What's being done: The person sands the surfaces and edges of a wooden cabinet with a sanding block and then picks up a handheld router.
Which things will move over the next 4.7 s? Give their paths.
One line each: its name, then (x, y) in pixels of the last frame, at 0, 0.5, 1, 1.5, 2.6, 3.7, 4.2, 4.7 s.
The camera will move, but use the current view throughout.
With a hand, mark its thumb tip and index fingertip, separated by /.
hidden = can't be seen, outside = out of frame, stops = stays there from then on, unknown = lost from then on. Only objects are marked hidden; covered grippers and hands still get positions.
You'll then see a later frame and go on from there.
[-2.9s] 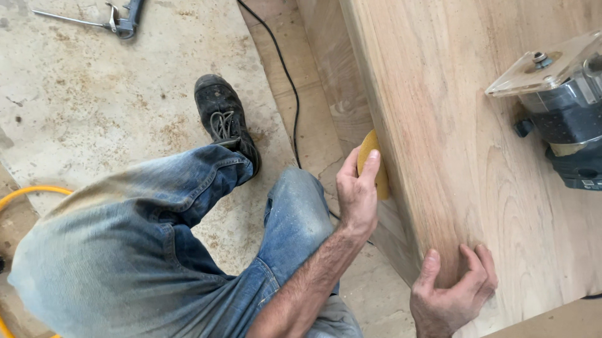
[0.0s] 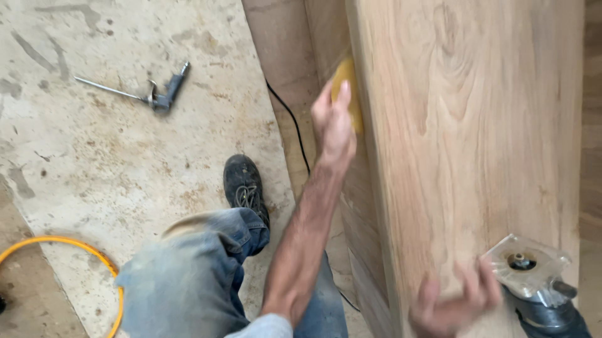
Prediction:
yellow sandpaper disc: (348, 94) (337, 31) (331, 17) outside outside outside outside outside
left hand: (346, 88)/(332, 82) (334, 19)/(323, 15) outside outside outside outside outside outside
right hand: (440, 238)/(469, 230) outside outside outside outside outside outside outside

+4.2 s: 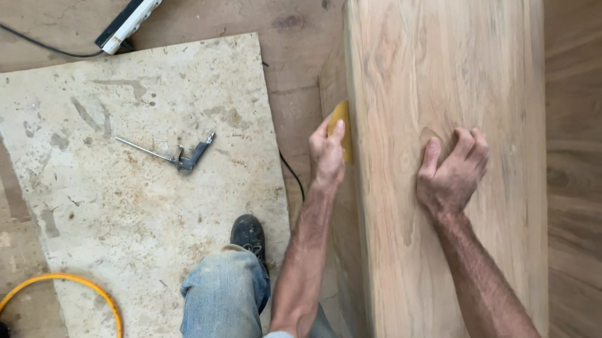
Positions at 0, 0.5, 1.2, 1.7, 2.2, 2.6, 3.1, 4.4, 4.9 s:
yellow sandpaper disc: (341, 130) (333, 49) (347, 229) (354, 255) (353, 296) (353, 318) outside outside (437, 267)
left hand: (341, 126)/(338, 116) (333, 42)/(322, 35) (343, 211)/(344, 199) (352, 250)/(349, 236) (356, 301)/(343, 274) (352, 329)/(348, 306) outside outside (348, 206)/(362, 214)
right hand: (433, 141)/(456, 131) (434, 141)/(457, 129) (431, 165)/(446, 164) unknown

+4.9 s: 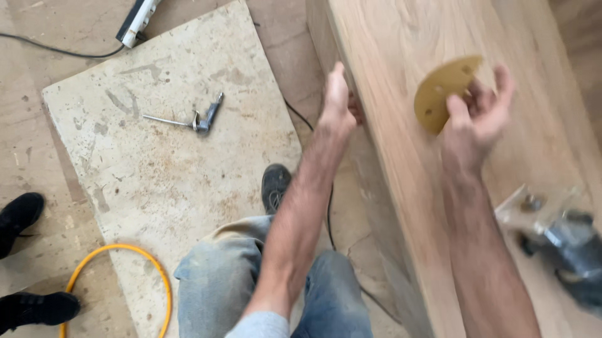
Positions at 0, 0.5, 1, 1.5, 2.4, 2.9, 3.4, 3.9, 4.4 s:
yellow sandpaper disc: (444, 92) (439, 12) outside outside outside outside outside outside outside
left hand: (339, 65)/(360, 85) outside outside outside outside outside outside outside outside
right hand: (455, 103)/(502, 71) outside outside outside outside outside outside outside outside

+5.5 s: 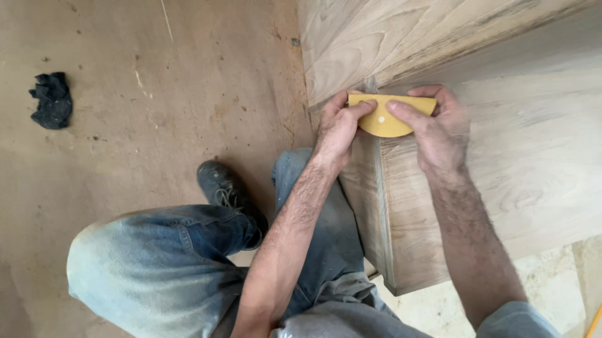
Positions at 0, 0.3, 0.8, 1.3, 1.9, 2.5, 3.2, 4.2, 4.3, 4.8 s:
yellow sandpaper disc: (389, 114) (384, 113) (383, 113) (388, 109) (389, 111) (385, 110) (386, 110) (385, 106) (384, 105) (425, 168)
left hand: (375, 101)/(370, 98) (375, 97)/(368, 96) (367, 95)/(362, 97) (373, 92)/(368, 95) (372, 93)/(366, 96) (370, 99)/(364, 102) (372, 94)/(369, 95) (368, 91)/(366, 95) (367, 89)/(364, 93) (390, 101)/(370, 104)
right hand: (394, 104)/(413, 94) (391, 95)/(411, 90) (387, 95)/(402, 98) (393, 90)/(406, 91) (392, 89)/(404, 92) (394, 98)/(404, 103) (380, 95)/(392, 93) (389, 86)/(391, 93) (387, 85)/(389, 92) (424, 154)/(427, 158)

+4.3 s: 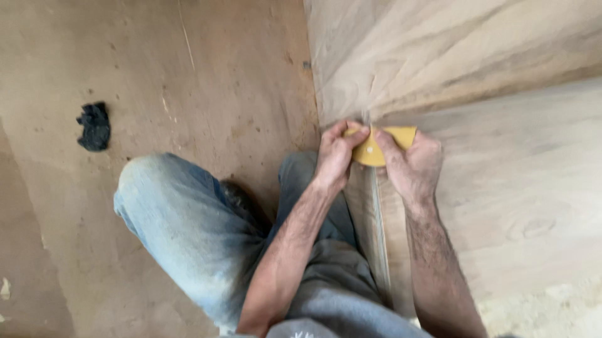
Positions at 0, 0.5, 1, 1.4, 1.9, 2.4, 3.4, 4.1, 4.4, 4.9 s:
yellow sandpaper disc: (379, 144) (418, 207) (394, 168) (383, 147) (388, 149) (390, 149) (384, 149) (381, 145) (435, 219) (453, 239)
left hand: (365, 127)/(362, 130) (382, 142)/(366, 144) (356, 135)/(365, 146) (371, 137)/(369, 137) (372, 134)/(371, 137) (368, 133)/(370, 139) (366, 134)/(368, 140) (360, 131)/(362, 139) (390, 149)/(377, 158) (380, 140)/(369, 153)
right hand: (378, 130)/(382, 134) (416, 194)/(420, 197) (394, 157)/(397, 160) (376, 135)/(386, 137) (384, 133)/(390, 136) (386, 131)/(391, 132) (378, 134)/(385, 138) (389, 135)/(391, 136) (427, 206)/(432, 203) (458, 228)/(464, 233)

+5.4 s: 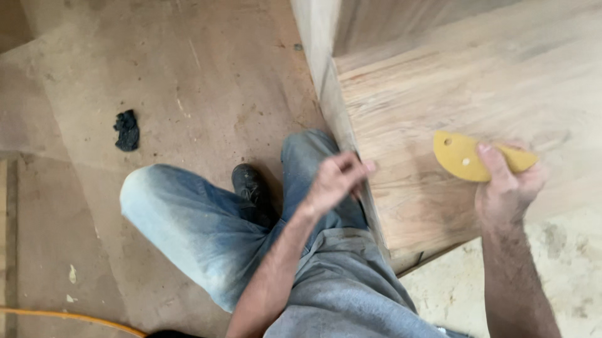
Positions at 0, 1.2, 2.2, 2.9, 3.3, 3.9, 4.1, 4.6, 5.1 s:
yellow sandpaper disc: (478, 157) (470, 139) hidden outside outside outside outside outside outside
left hand: (372, 162)/(359, 173) (302, 114)/(300, 109) outside (103, 217)/(92, 260) (540, 300)/(521, 306) outside outside outside outside
right hand: (487, 146)/(496, 158) (494, 126)/(499, 132) unknown

